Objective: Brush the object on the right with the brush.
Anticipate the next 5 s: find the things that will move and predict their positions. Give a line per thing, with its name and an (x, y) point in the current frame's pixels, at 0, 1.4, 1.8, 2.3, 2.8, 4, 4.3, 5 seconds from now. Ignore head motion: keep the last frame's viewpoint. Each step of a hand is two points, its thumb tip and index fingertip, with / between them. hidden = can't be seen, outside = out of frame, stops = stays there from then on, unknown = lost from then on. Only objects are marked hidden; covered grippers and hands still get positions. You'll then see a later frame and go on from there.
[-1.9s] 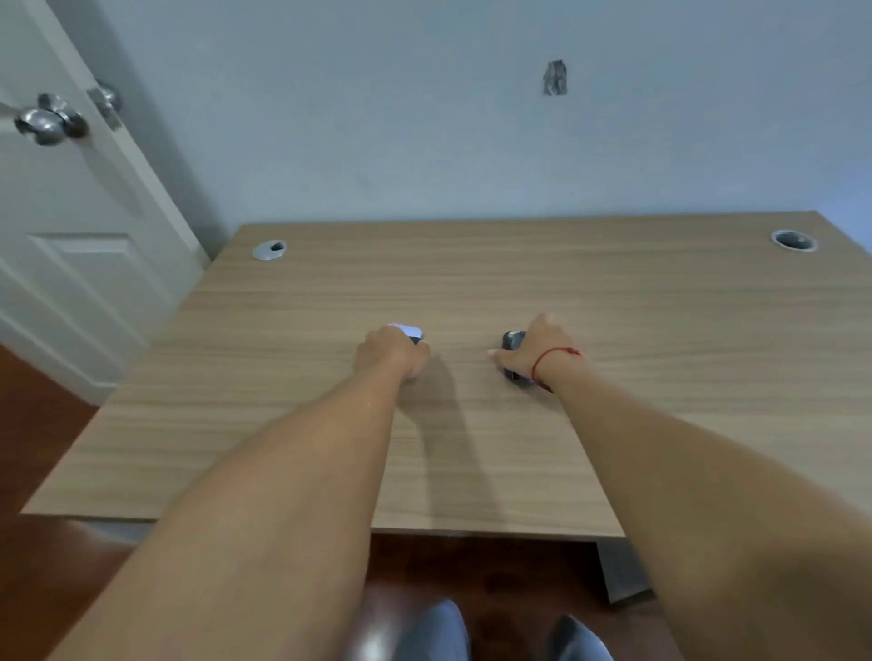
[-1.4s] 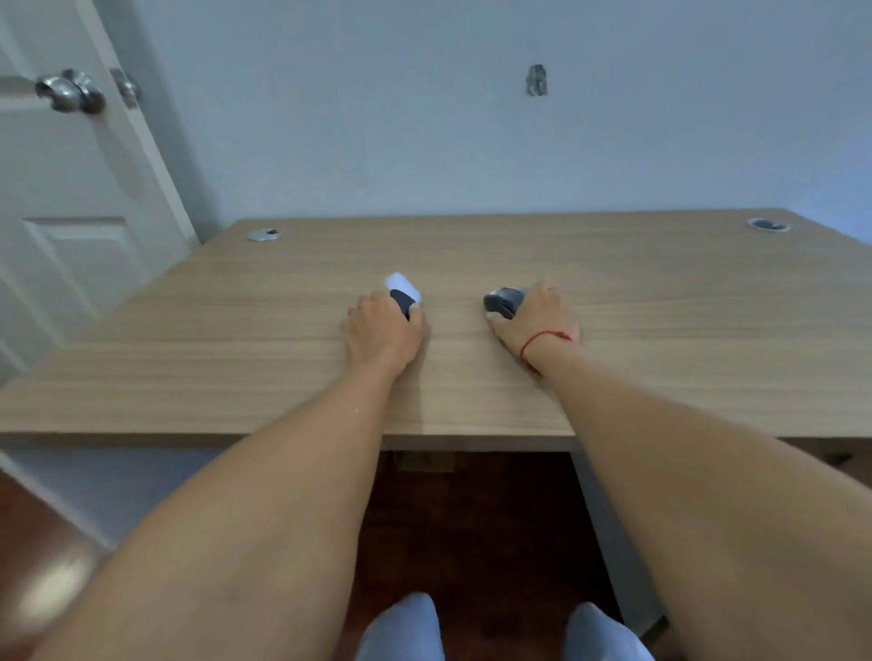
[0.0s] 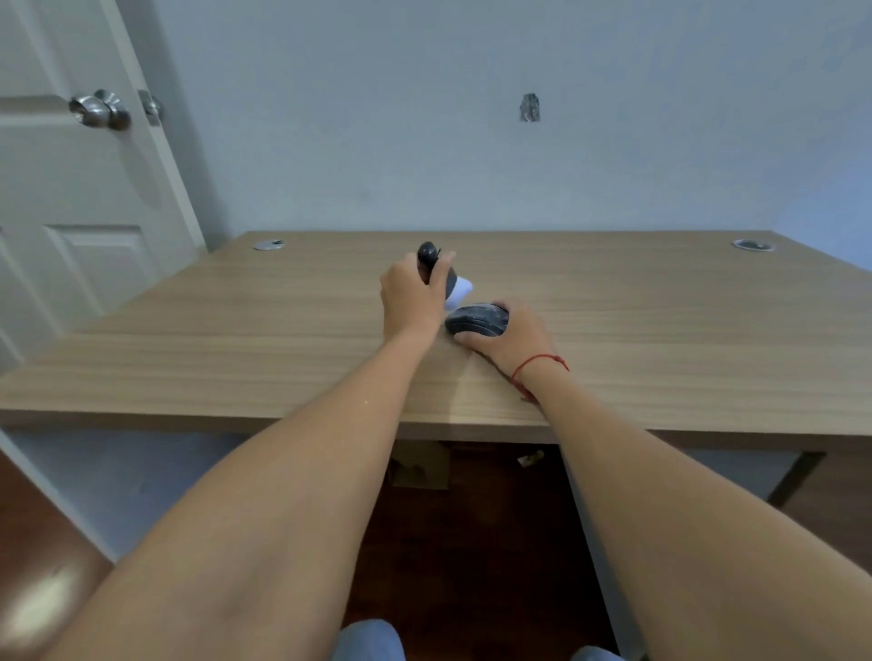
black brush with white bristles: (443, 277) (434, 303) (458, 299) (450, 277) (450, 277) (450, 292) (448, 303) (443, 297)
left hand: (448, 250)/(429, 283) (443, 281)/(425, 302) (465, 273)/(445, 304) (458, 256)/(437, 285) (453, 249)/(436, 284) (456, 263)/(436, 294) (456, 286)/(434, 302) (450, 274)/(432, 297)
right hand: (453, 335)/(480, 313) (461, 331)/(485, 313) (457, 333)/(482, 318) (460, 337)/(489, 308) (459, 335)/(484, 316) (464, 332)/(486, 322) (465, 333)/(487, 324) (477, 331)/(502, 313)

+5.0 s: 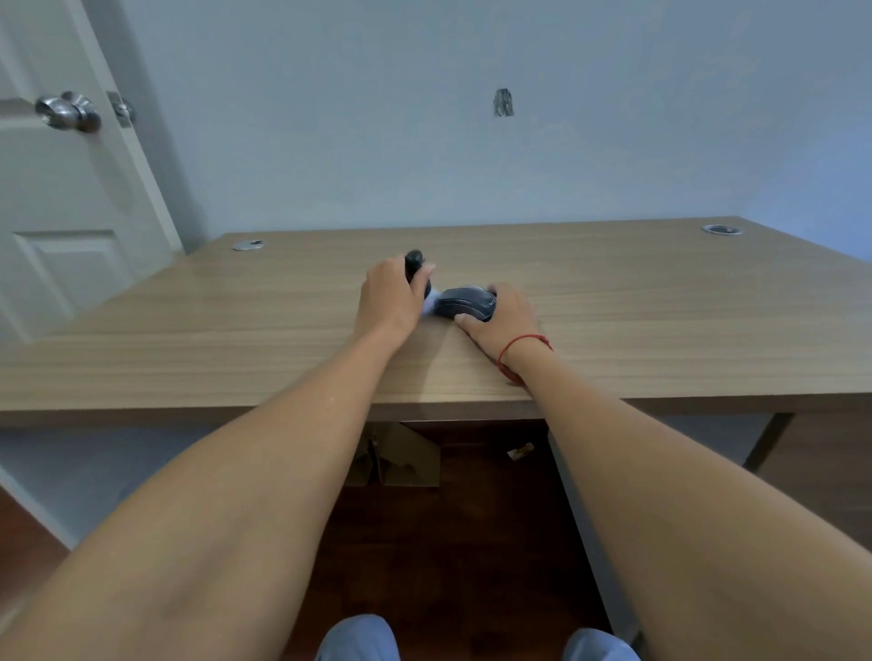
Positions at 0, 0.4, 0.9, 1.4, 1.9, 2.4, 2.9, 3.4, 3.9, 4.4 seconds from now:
black brush with white bristles: (421, 281) (416, 281) (405, 286) (417, 285) (442, 284) (430, 286) (431, 284) (434, 294) (442, 279) (445, 270)
left hand: (428, 260)/(411, 284) (423, 270)/(406, 283) (410, 266)/(392, 282) (424, 274)/(406, 286) (445, 261)/(427, 288) (439, 269)/(421, 288) (438, 265)/(418, 290) (441, 274)/(422, 290) (447, 262)/(426, 288) (448, 253)/(427, 280)
right hand: (458, 317)/(482, 299) (450, 310)/(477, 291) (448, 316)/(468, 284) (465, 319)/(486, 279) (463, 297)/(501, 278) (453, 308)/(503, 270) (452, 310)/(502, 269) (452, 305)/(504, 294) (440, 312)/(478, 301) (441, 322)/(474, 307)

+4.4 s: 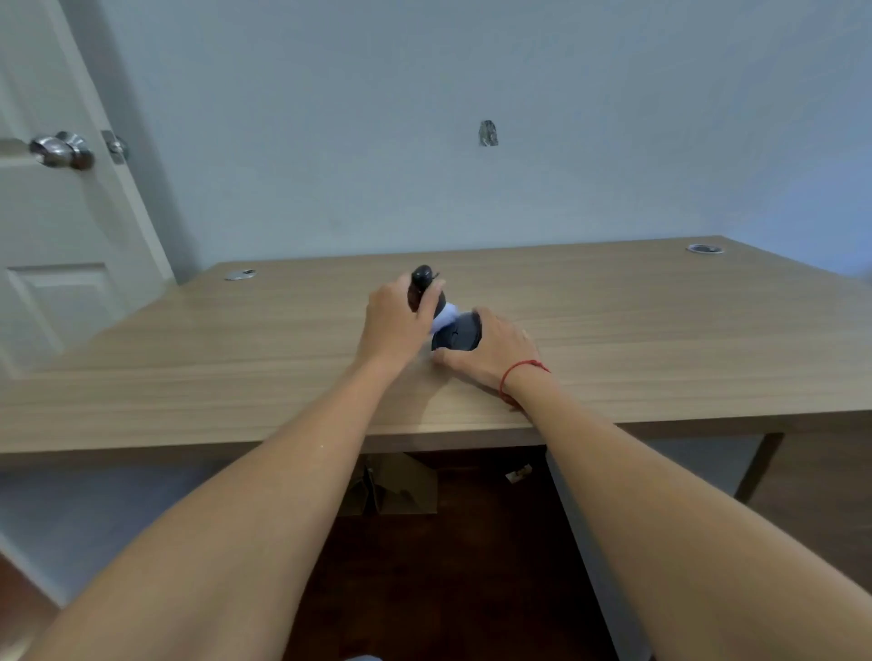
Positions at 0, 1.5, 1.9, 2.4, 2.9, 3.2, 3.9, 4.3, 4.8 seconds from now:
black brush with white bristles: (433, 298) (425, 303) (434, 313) (435, 329) (428, 328) (433, 322) (430, 307) (441, 296) (430, 299)
left hand: (436, 282)/(416, 309) (432, 286)/(412, 316) (444, 296)/(422, 322) (437, 300)/(424, 330) (436, 308)/(427, 321) (438, 302)/(430, 321) (434, 292)/(423, 306) (446, 275)/(423, 309) (433, 280)/(413, 309)
right hand: (431, 350)/(464, 334) (446, 350)/(472, 336) (443, 348)/(466, 349) (468, 314)/(483, 331) (467, 316)/(482, 332) (465, 316)/(482, 333) (464, 318)/(476, 333) (442, 341)/(475, 336) (444, 351)/(466, 333)

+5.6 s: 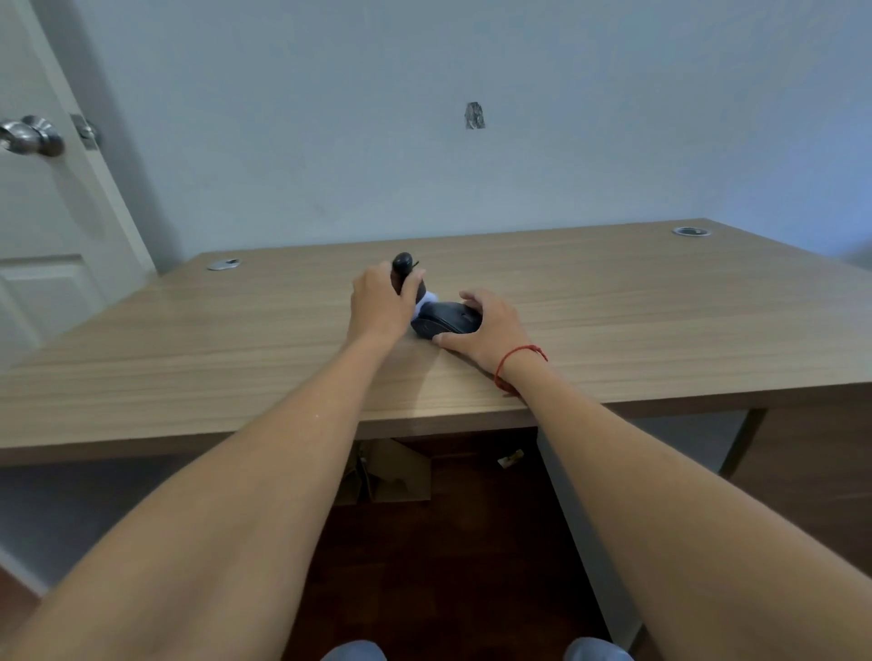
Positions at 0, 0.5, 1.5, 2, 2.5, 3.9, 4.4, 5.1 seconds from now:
black brush with white bristles: (411, 285) (412, 286) (415, 300) (418, 302) (428, 300) (466, 280) (466, 282) (424, 312)
left hand: (416, 265)/(400, 290) (419, 268)/(402, 291) (425, 280)/(401, 306) (431, 290)/(406, 314) (440, 287)/(413, 310) (484, 263)/(464, 278) (481, 266)/(459, 283) (430, 287)/(412, 316)
right hand: (434, 339)/(461, 293) (446, 315)/(457, 287) (485, 298)/(476, 315) (449, 308)/(463, 331) (423, 332)/(459, 330) (421, 336)/(464, 301) (427, 339)/(473, 296) (455, 302)/(463, 307)

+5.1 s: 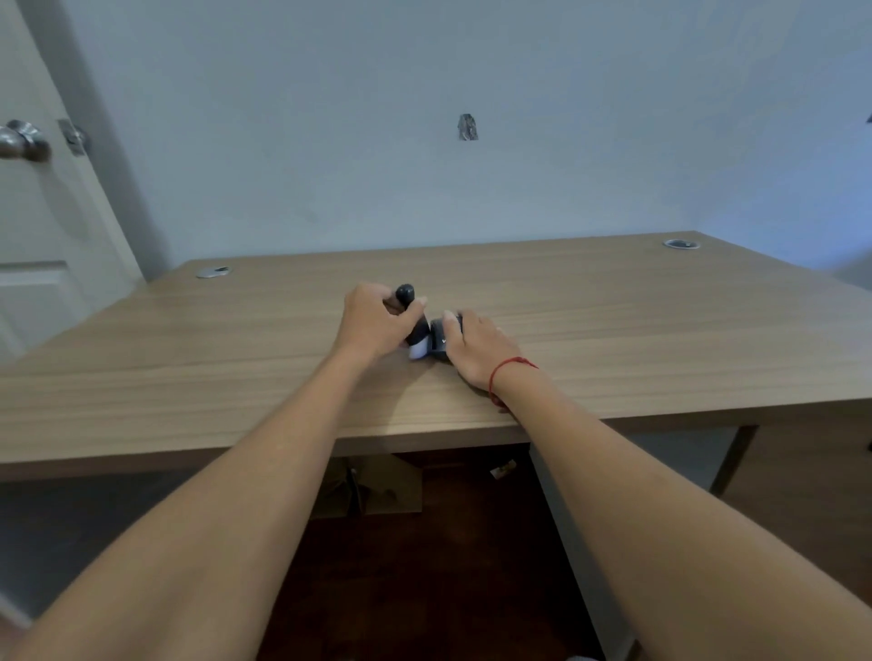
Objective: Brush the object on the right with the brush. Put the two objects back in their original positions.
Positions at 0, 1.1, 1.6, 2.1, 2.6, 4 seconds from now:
black brush with white bristles: (414, 324) (408, 319) (413, 319) (415, 315) (420, 299) (408, 321)
dark grey computer mouse: (444, 338) (442, 338) (442, 339) (444, 340) (450, 333) (465, 314)
left hand: (420, 299)/(401, 328) (410, 292)/(405, 320) (418, 293)/(408, 323) (418, 284)/(409, 317) (421, 273)/(411, 302) (424, 327)/(408, 336)
right hand: (445, 314)/(454, 318) (452, 316)/(453, 331) (455, 316)/(453, 329) (454, 315)/(456, 328) (420, 326)/(455, 341) (445, 307)/(470, 314)

